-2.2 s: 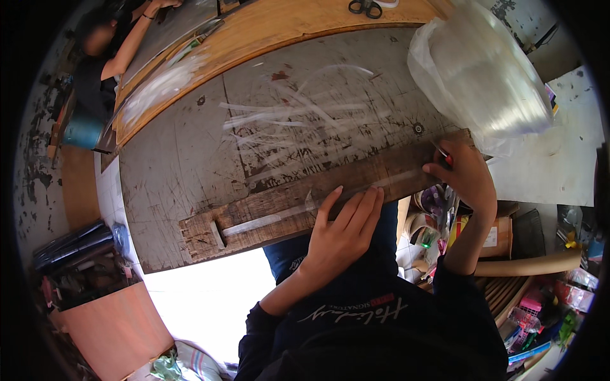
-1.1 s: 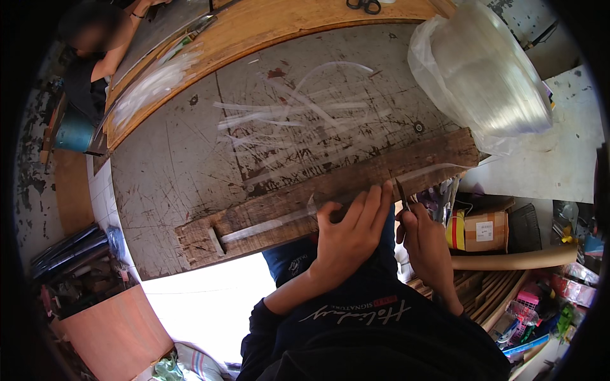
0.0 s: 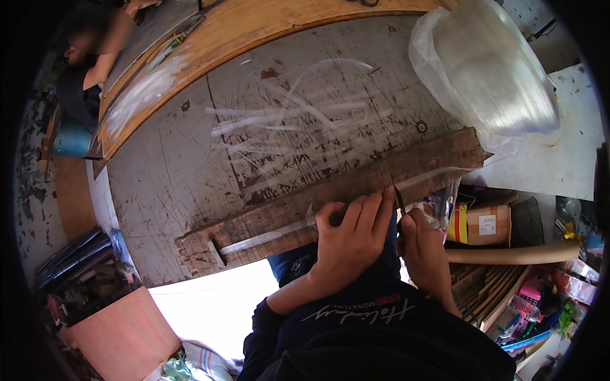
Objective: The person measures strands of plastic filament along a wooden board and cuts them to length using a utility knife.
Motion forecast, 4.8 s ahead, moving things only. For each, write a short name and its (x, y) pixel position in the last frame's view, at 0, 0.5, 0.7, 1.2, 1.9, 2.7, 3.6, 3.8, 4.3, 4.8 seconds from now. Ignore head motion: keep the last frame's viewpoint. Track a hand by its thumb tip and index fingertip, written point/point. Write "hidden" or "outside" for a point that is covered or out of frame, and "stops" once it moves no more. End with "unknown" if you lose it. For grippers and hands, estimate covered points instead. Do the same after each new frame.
red and black utility knife: (400, 205) (397, 210) (396, 211) (397, 205) (427, 199) (441, 219) (537, 189) (564, 191) hidden hidden
long bunch of clear filament strands: (414, 180) (421, 180) (422, 178) (428, 182) (406, 198) (409, 207) (490, 214) (521, 213) (525, 198) (386, 217)
short bundle of clear filament: (267, 237) (272, 239) (271, 239) (269, 240) (270, 232) (289, 133) hidden hidden hidden hidden
left hand: (376, 216)/(387, 191) (384, 199)/(377, 202) (382, 200)/(377, 204) (384, 198)/(383, 192) (388, 205)/(379, 204) (404, 172)/(399, 135) (441, 250)/(446, 245) (474, 249)/(477, 246) (458, 260)/(460, 256) (194, 317)/(206, 307)
right hand: (407, 214)/(404, 231) (396, 225)/(402, 234) (395, 225)/(402, 236) (400, 214)/(397, 235) (405, 204)/(417, 190) (415, 217)/(425, 199) (525, 180)/(525, 174) (557, 171)/(558, 165) unknown

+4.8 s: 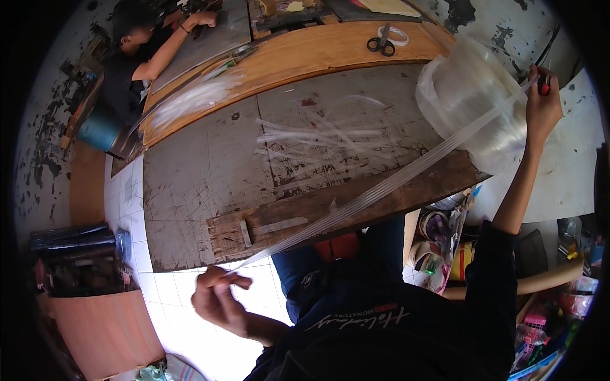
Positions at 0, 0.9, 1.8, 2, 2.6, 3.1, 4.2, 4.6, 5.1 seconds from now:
red and black utility knife: (545, 84) (333, 238) (290, 226) (285, 224) (283, 225) (406, 184) (459, 167) (489, 167) (410, 218)
long bunch of clear filament strands: (391, 184) (295, 246) (258, 231) (256, 231) (259, 230) (310, 215) (382, 197) (408, 186) (418, 183)
left hand: (215, 276)/(227, 273) (291, 247)/(287, 248) (257, 247)/(252, 239) (257, 248)/(252, 239) (268, 250)/(263, 239) (256, 249)/(262, 241) (337, 218)/(325, 198) (389, 220)/(394, 197) (387, 221)/(393, 198)
right hand: (531, 67)/(537, 67) (314, 253)/(318, 233) (277, 231)/(286, 227) (273, 231)/(286, 227) (271, 230)/(284, 222) (387, 196)/(396, 182) (445, 181)/(448, 161) (464, 177)/(476, 159) (404, 237)/(415, 224)

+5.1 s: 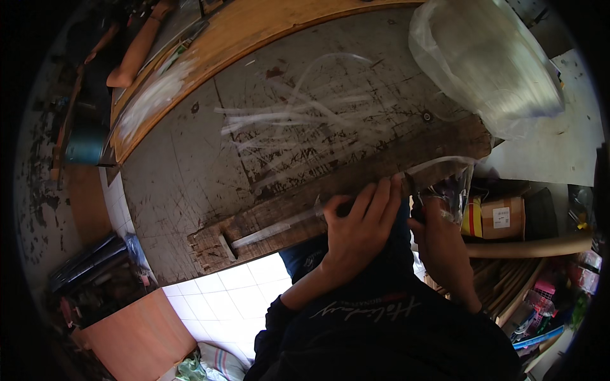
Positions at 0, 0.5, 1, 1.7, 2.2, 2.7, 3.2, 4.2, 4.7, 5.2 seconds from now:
red and black utility knife: (416, 200) (411, 201) (407, 205) (405, 202) (436, 192) (506, 154) (499, 135) (458, 149) (312, 261) (287, 231)
long bunch of clear filament strands: (424, 167) (422, 166) (430, 159) (460, 174) (460, 174) (491, 143) (483, 132) (346, 247) (258, 289) (216, 264)
short bundle of clear filament: (281, 227) (278, 228) (280, 231) (283, 231) (282, 226) (279, 207) (291, 122) hidden hidden hidden
left hand: (387, 205)/(393, 180) (387, 204)/(393, 181) (388, 201)/(392, 180) (387, 200)/(392, 186) (383, 189)/(387, 172) (360, 151)/(375, 138) (397, 186)/(397, 161) (317, 281)/(315, 275) (296, 271)/(285, 264) (237, 255)/(229, 255)
right hand: (408, 225)/(421, 206) (406, 225)/(419, 208) (402, 222)/(420, 219) (395, 220)/(416, 214) (416, 205)/(437, 184) (493, 142)/(500, 135) (485, 131)/(486, 124) (453, 158)/(455, 134) (303, 271)/(292, 255) (265, 241)/(271, 234)

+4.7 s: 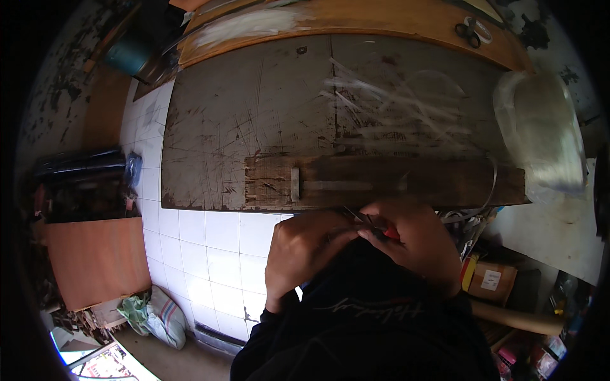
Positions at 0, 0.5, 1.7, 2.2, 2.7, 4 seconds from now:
red and black utility knife: (381, 229) (368, 192) (366, 187) (363, 189) (360, 189) (508, 191)
long bunch of clear filament strands: (356, 227) (312, 188) (318, 185) (319, 186) (324, 185) (416, 191)
left hand: (350, 237)/(344, 226) (290, 201)/(282, 197) (299, 207)/(291, 196) (300, 207)/(291, 197) (304, 207)/(305, 187) (282, 200)/(291, 189)
right hand: (367, 237)/(364, 216) (340, 193)/(346, 190) (342, 194)/(352, 188) (341, 197)/(351, 184) (340, 196)/(350, 184) (494, 199)/(502, 183)

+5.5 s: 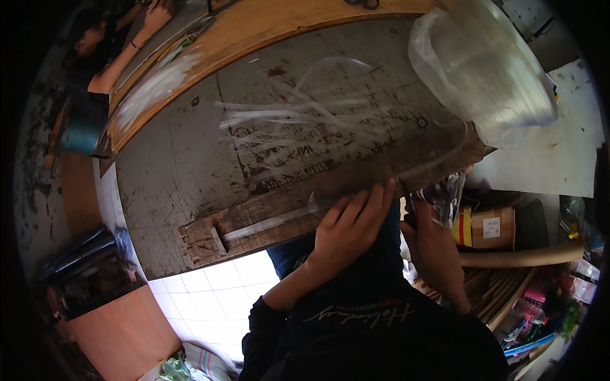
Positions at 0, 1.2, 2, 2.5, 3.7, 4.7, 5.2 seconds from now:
red and black utility knife: (408, 205) (401, 212) (400, 198) (421, 187) (408, 228) (370, 225) (572, 150)
long bunch of clear filament strands: (419, 169) (432, 170) (432, 170) (451, 156) (413, 165) (311, 235) (457, 207)
short bundle of clear filament: (272, 222) (278, 222) (275, 223) (277, 222) (277, 170) hidden hidden
left hand: (370, 209)/(390, 183) (387, 205)/(386, 193) (383, 204)/(386, 187) (384, 196)/(389, 186) (350, 190)/(351, 170) (269, 252)/(260, 250) (322, 257)/(313, 257)
right hand: (401, 227)/(414, 209) (393, 233)/(411, 221) (389, 220)/(407, 219) (417, 190)/(418, 167) (388, 228)/(392, 211) (359, 232)/(355, 212) (564, 143)/(561, 147)

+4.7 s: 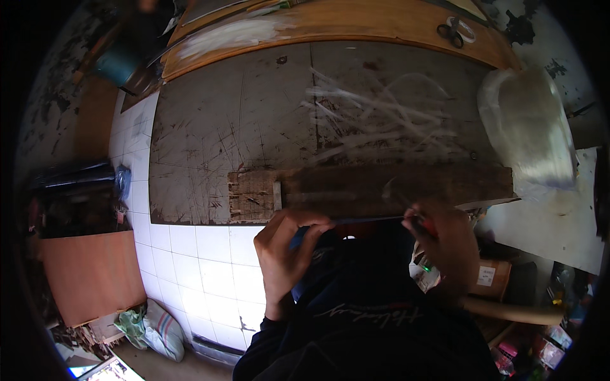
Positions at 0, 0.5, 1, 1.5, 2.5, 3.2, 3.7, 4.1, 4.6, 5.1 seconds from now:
red and black utility knife: (424, 224) (579, 218) (578, 183) (551, 206) (339, 217) (330, 189) (328, 188) (329, 189) (325, 191) (323, 193)
long bunch of clear filament strands: (369, 220) (484, 234) (421, 193) (363, 260) (307, 213) (305, 202) stops
left hand: (325, 225)/(319, 220) (388, 239)/(386, 235) (247, 222)/(242, 224) (173, 243)/(171, 242) (289, 211)/(279, 203) (279, 206)/(278, 196) (278, 207)/(279, 197) unknown
right hand: (412, 229)/(416, 209) (573, 210)/(570, 213) unknown

